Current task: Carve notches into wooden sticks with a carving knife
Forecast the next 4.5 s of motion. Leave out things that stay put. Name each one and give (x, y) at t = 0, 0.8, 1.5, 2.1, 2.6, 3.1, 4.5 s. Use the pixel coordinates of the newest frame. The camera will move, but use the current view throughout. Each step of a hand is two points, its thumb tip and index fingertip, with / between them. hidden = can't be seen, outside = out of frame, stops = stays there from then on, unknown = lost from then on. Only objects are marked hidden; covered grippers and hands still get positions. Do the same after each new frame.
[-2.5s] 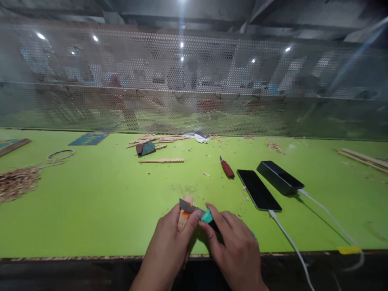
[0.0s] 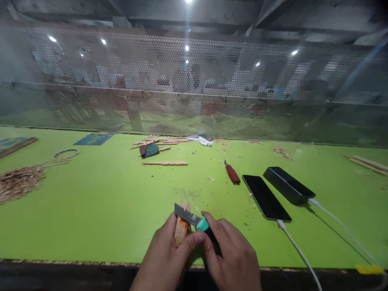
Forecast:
knife with teal and black handle: (202, 225) (208, 216) (207, 218) (219, 207) (212, 214) (206, 225) (218, 208)
left hand: (203, 227)/(196, 219) (200, 225)/(194, 222) (199, 225)/(193, 230) (202, 225)/(196, 231) (199, 222)/(194, 221) (200, 225)/(196, 226) (197, 225)/(195, 234)
right hand: (202, 235)/(202, 215) (204, 225)/(208, 211) (205, 228)/(207, 211) (212, 217)/(216, 204) (208, 223)/(213, 209) (202, 233)/(204, 218) (209, 219)/(212, 207)

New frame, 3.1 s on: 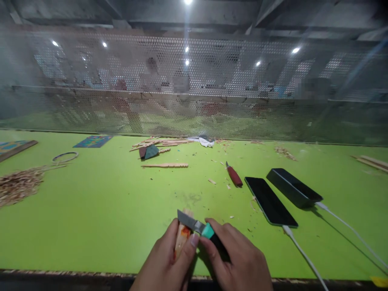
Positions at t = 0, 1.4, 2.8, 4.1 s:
flat wooden stick with red-orange marks: (181, 238) (185, 241) (181, 238) (175, 245)
knife with teal and black handle: (207, 231) (220, 213) (215, 223) (224, 216)
left hand: (201, 232)/(197, 232) (197, 232)/(196, 241) (197, 230)/(197, 233) (181, 224)/(188, 223)
right hand: (203, 240)/(205, 223) (211, 225)/(213, 211) (209, 231)/(214, 218) (225, 227)/(223, 209)

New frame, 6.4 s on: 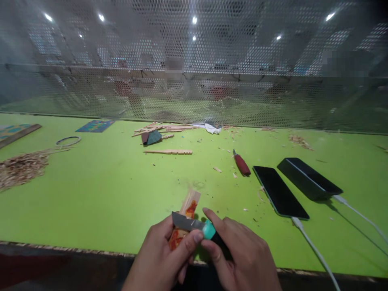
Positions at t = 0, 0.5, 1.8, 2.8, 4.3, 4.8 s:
knife with teal and black handle: (209, 230) (211, 228) (215, 218) (209, 233) stops
left hand: (207, 231)/(194, 243) (210, 225)/(196, 240) (202, 222)/(196, 219) (206, 231)/(192, 240) (206, 234)/(195, 232) (208, 232)/(194, 239)
right hand: (205, 240)/(205, 211) (206, 241)/(206, 209) (218, 229)/(216, 218) (208, 245)/(209, 227) (209, 244)/(205, 224) (209, 244)/(205, 222)

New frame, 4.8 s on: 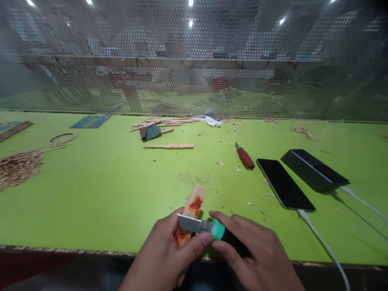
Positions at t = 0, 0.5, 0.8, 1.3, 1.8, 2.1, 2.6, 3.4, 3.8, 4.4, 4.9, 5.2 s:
flat wooden stick with red-orange marks: (188, 219) (187, 220) (187, 222) (188, 219) (188, 221) (186, 220) (188, 220) (182, 213) (185, 217) stops
knife with teal and black handle: (217, 230) (226, 225) (229, 217) (217, 225) (220, 221) (217, 227) (219, 226) (216, 221) (216, 224) (215, 226) (219, 215) (220, 216)
left hand: (216, 230)/(200, 236) (211, 225)/(201, 235) (212, 227)/(201, 231) (213, 229)/(205, 221) (212, 222)/(203, 233) (211, 225)/(202, 223) (213, 226)/(205, 228) (194, 224)/(181, 199) (205, 231)/(193, 207) (209, 228)/(198, 235) (204, 231)/(196, 213) (202, 226)/(197, 208)
right hand: (216, 241)/(211, 218) (221, 234)/(220, 210) (225, 227)/(225, 205) (216, 236)/(214, 210) (217, 232)/(217, 206) (215, 238)/(214, 213) (215, 237)/(214, 209) (214, 234)/(216, 209) (213, 236)/(213, 211) (212, 240)/(213, 213) (214, 227)/(217, 207) (215, 227)/(217, 206)

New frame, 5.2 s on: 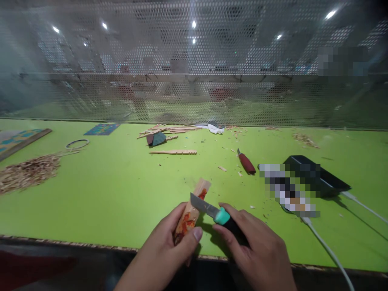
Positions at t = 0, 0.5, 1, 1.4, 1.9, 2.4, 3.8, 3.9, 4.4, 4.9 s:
knife with teal and black handle: (222, 217) (217, 229) (222, 219) (227, 214) (224, 211) (215, 229) (217, 222) (216, 228) (216, 223) (229, 205)
left hand: (204, 223)/(201, 208) (210, 228)/(207, 231) (209, 220)/(204, 232) (208, 221)/(202, 227) (198, 223)/(203, 215) (213, 234)/(210, 229) (213, 228)/(211, 209) (213, 229)/(210, 207) (207, 218)/(205, 232) (204, 215)/(200, 236)
right hand: (217, 226)/(219, 207) (214, 239)/(213, 214) (218, 230)/(220, 205) (223, 224)/(225, 204) (220, 223)/(224, 205) (215, 240)/(211, 216) (215, 232)/(215, 209) (215, 237)/(212, 212) (210, 233)/(214, 210) (224, 214)/(229, 196)

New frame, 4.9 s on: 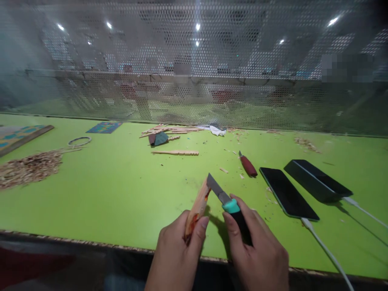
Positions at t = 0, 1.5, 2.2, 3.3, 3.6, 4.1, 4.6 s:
flat wooden stick with red-orange marks: (194, 217) (195, 218) (187, 221) (197, 223) (193, 217) (190, 212) (191, 210)
knife with teal and black handle: (231, 207) (227, 209) (232, 210) (227, 213) (226, 213) (226, 214) (213, 237)
left hand: (206, 216)/(201, 238) (209, 218)/(204, 228) (182, 206)/(200, 218) (213, 240)/(209, 217) (215, 239)/(203, 214) (210, 234)/(197, 207) (211, 238)/(194, 204)
right hand: (226, 216)/(231, 197) (219, 223)/(220, 205) (228, 220)/(231, 202) (223, 224)/(225, 206) (224, 223)/(226, 206) (222, 227)/(224, 206) (210, 248)/(209, 222)

